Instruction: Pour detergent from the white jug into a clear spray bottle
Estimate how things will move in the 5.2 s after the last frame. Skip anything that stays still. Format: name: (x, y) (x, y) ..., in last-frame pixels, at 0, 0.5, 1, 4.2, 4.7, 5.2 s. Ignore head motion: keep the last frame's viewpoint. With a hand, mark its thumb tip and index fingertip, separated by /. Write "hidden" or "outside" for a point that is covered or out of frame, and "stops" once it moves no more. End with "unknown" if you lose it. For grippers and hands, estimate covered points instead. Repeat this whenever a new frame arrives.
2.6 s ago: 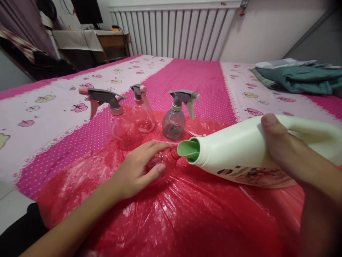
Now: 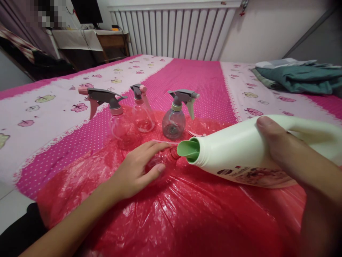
left hand: (164, 164)/(172, 147) (164, 164)/(172, 148) (165, 164)/(172, 148) (168, 170)/(173, 152) (166, 168)/(172, 150) (163, 163)/(170, 148)
right hand: (253, 116)/(248, 133) (247, 126)/(242, 133) (241, 136)/(239, 134) unknown

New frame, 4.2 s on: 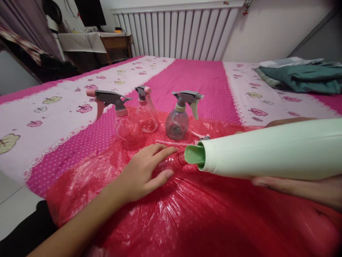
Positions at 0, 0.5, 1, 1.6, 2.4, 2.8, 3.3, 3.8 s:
clear spray bottle without its spray head: (167, 166) (166, 164) (162, 160) stops
left hand: (172, 170)/(177, 152) (171, 168)/(176, 150) (168, 163)/(174, 148) (168, 161)/(174, 147) (167, 161)/(173, 147) (168, 162)/(173, 147) (166, 161)/(163, 147) (166, 161)/(164, 148)

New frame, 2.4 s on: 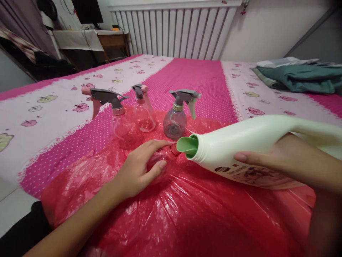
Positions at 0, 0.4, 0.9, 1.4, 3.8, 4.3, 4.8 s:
left hand: (165, 160)/(170, 146) (165, 161)/(170, 146) (163, 160)/(160, 146) (163, 160)/(162, 147) stops

